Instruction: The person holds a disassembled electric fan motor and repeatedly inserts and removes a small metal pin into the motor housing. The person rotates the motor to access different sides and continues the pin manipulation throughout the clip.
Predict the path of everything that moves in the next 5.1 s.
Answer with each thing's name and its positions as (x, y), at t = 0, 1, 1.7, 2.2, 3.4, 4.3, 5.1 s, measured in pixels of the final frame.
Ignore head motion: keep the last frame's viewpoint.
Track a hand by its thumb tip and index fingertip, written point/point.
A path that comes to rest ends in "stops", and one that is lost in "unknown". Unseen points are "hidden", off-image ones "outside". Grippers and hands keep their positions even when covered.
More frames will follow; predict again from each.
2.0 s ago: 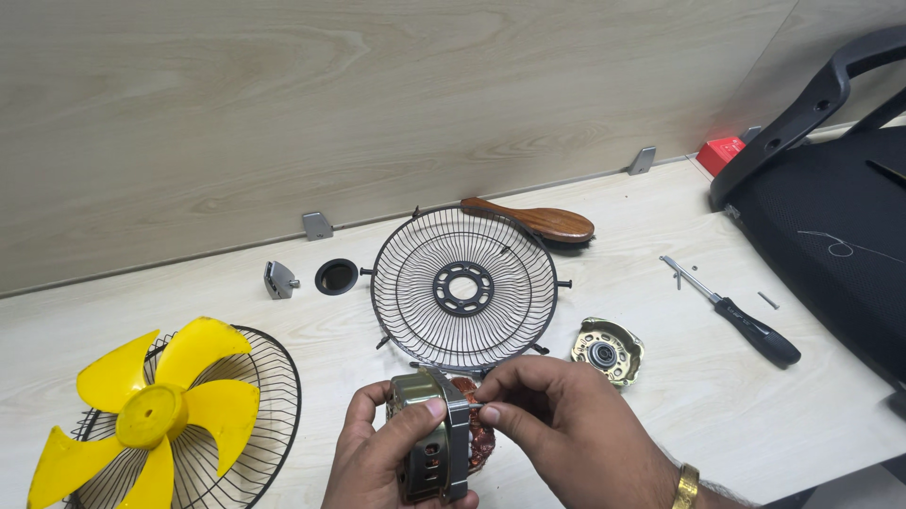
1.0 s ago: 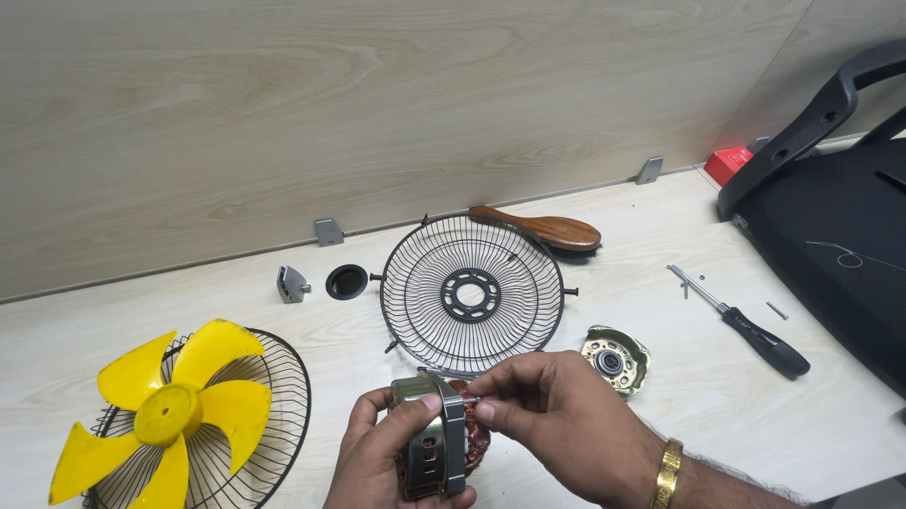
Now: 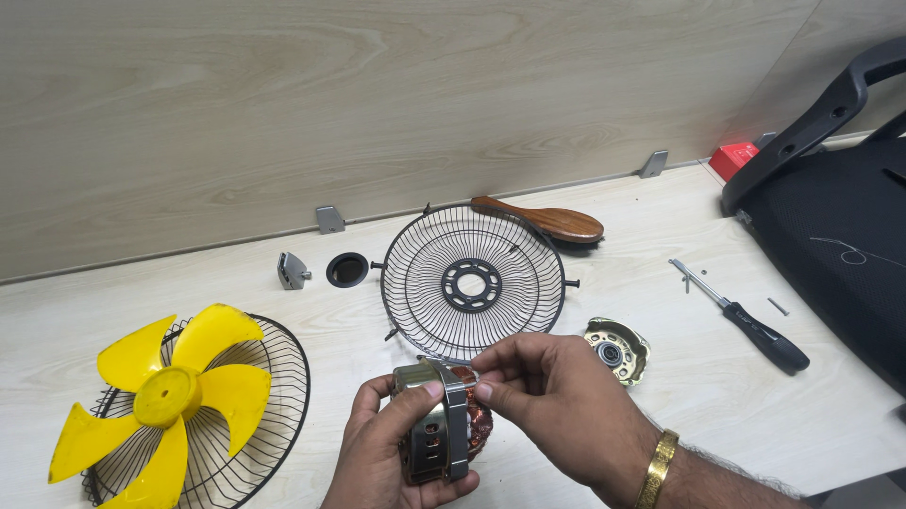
right hand: (473, 388)/(468, 378) (466, 373)/(464, 393) (473, 379)/(467, 375) (477, 362)/(472, 388) (482, 383)/(478, 372) stops

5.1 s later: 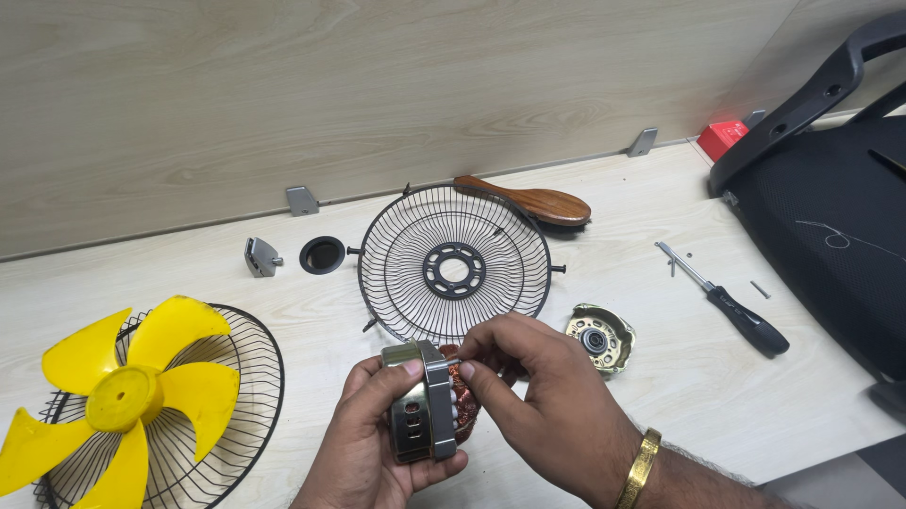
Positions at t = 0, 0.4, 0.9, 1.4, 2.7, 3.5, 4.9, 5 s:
fan motor with copper windings: (425, 402) (426, 401) (425, 405) (431, 410) (485, 434) (450, 428) (418, 436) (415, 441)
small metal pin: (453, 362) (454, 364) (453, 368) (461, 371) (532, 393) (486, 397) (445, 404) (440, 404)
left hand: (411, 346)/(411, 363) (410, 345)/(410, 363) (409, 349)/(409, 367) (416, 352)/(415, 371) (467, 382)/(465, 396) (434, 380)/(435, 385) (399, 378)/(400, 395) (396, 382)/(398, 398)
right hand: (468, 371)/(463, 355) (470, 373)/(449, 352) (460, 381)/(453, 363) (472, 389)/(466, 358) (540, 421)/(525, 382) (493, 431)/(491, 386) (452, 433)/(441, 389) (448, 434)/(440, 382)

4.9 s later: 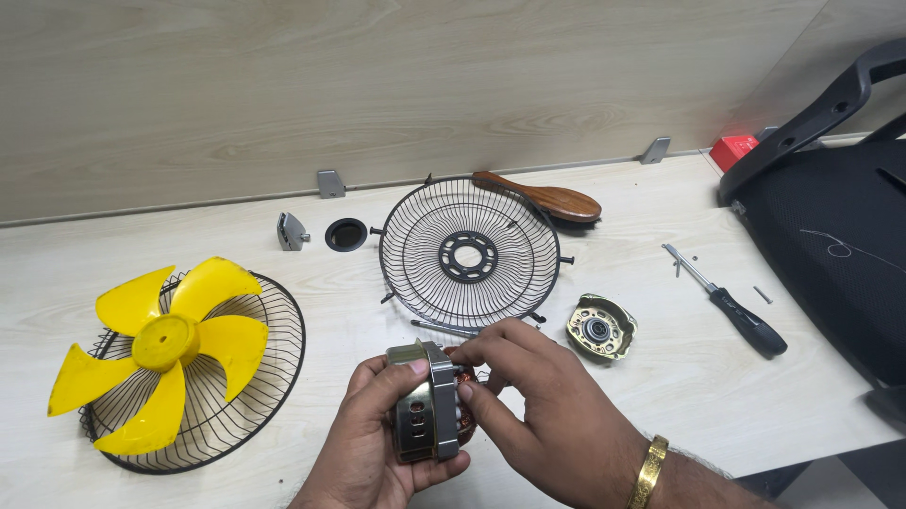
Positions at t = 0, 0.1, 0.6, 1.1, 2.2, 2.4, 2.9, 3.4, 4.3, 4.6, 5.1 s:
fan motor with copper windings: (430, 402) (427, 405) (413, 407) (413, 405) (509, 377) (512, 382) (474, 389) (429, 419) (458, 394) (464, 383) (459, 375)
small metal pin: (459, 369) (455, 370) (441, 375) (439, 374) (545, 347) (549, 352) (509, 361) (455, 392) (488, 357) (497, 348) (493, 341)
left hand: (417, 346)/(415, 364) (414, 349)/(413, 367) (404, 346)/(403, 367) (402, 347)/(402, 366) (500, 324)/(490, 348) (504, 332)/(494, 350) (470, 332)/(459, 354) (425, 358)/(420, 377) (455, 338)/(441, 354) (458, 328)/(445, 344) (453, 318)/(442, 337)
right hand: (464, 395)/(456, 357) (460, 396)/(455, 350) (443, 397)/(443, 364) (439, 396)/(435, 364) (554, 366)/(543, 337) (554, 371)/(542, 346) (510, 383)/(503, 357) (448, 412)/(448, 384) (494, 357)/(485, 362) (505, 350)/(491, 344) (500, 341)/(489, 341)

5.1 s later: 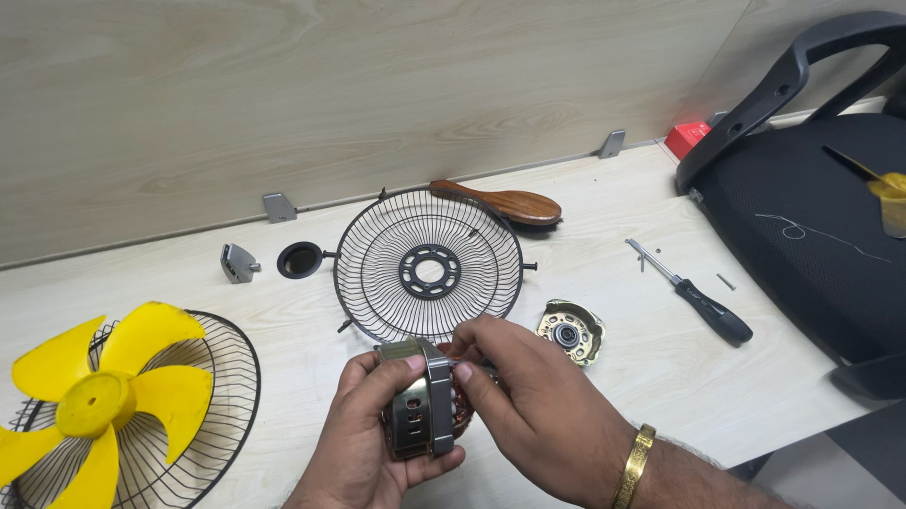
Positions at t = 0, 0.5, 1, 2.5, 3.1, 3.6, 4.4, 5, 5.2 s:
fan motor with copper windings: (425, 399) (429, 412) (422, 420) (415, 410) (413, 406) (418, 402) (409, 403) stops
small metal pin: (453, 363) (455, 375) (446, 383) (439, 375) hidden hidden hidden hidden hidden
left hand: (412, 341)/(405, 359) (418, 356)/(407, 372) (405, 361)/(401, 380) (399, 358)/(388, 376) (400, 356)/(396, 365) (405, 347)/(397, 366) (394, 346)/(389, 370) stops
right hand: (460, 363)/(450, 363) (461, 377)/(448, 375) (457, 388)/(445, 379) (444, 379)/(433, 376) (446, 369)/(440, 370) (450, 371)/(438, 365) (439, 363)/(435, 353) (431, 373)/(423, 363) (435, 369)/(427, 367)

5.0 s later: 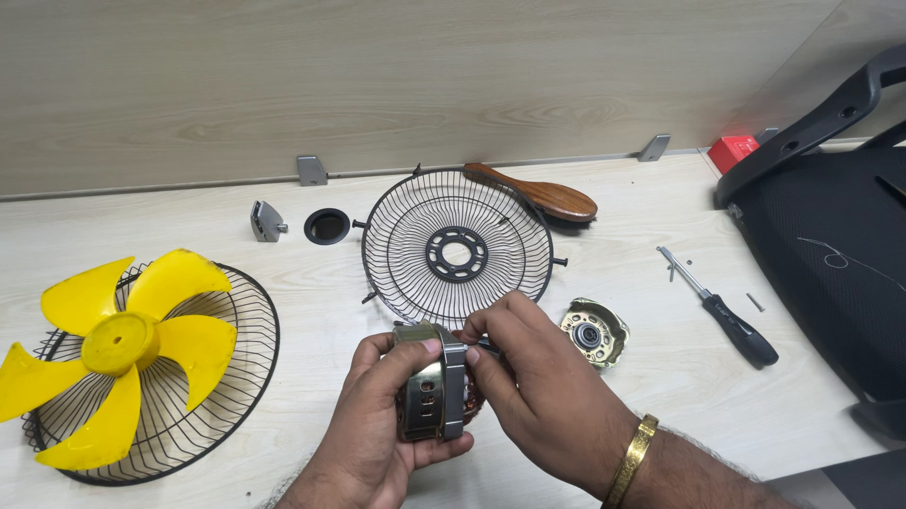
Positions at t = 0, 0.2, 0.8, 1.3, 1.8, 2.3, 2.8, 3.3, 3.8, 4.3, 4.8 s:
right hand: (472, 351)/(462, 342) (476, 348)/(465, 345) (472, 349)/(466, 353) (476, 358)/(461, 343) (481, 365)/(473, 351) (477, 365)/(467, 349) (476, 352)/(470, 349) (467, 363)/(461, 346) (472, 356)/(461, 360) (463, 370)/(459, 352) (468, 372)/(463, 361)

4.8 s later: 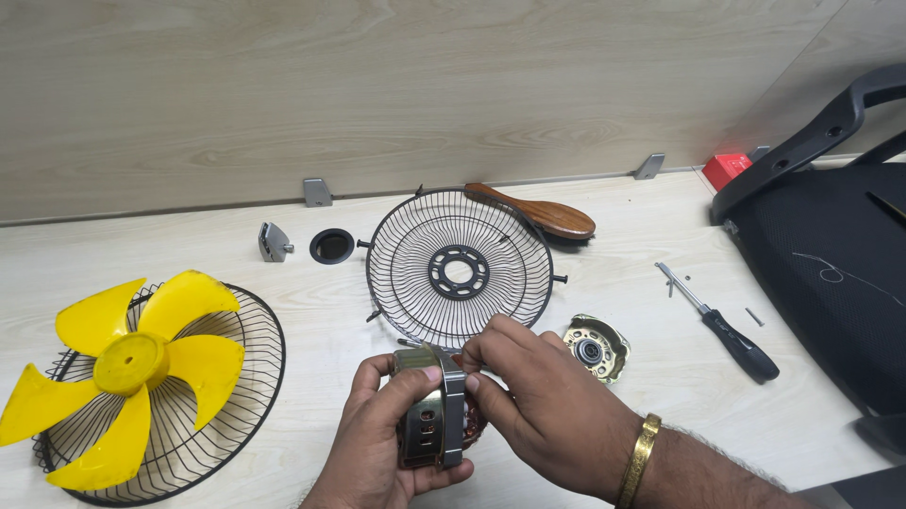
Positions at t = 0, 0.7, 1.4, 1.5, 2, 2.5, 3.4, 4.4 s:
fan motor with copper windings: (439, 407) (448, 409) (445, 414) (447, 413) (446, 409) (446, 410) (442, 396) (402, 414)
left hand: (434, 353)/(417, 365) (439, 353)/(426, 367) (438, 356)/(425, 372) (441, 358)/(424, 373) (438, 351)/(425, 366) (441, 356)/(416, 366) (435, 349)/(418, 358) (395, 357)/(378, 371)
right hand: (473, 385)/(468, 375) (486, 380)/(481, 370) (488, 384)/(479, 373) (491, 379)/(479, 373) (487, 380)/(479, 360) (491, 376)/(487, 372) (486, 363)/(478, 371) (436, 379)/(430, 387)

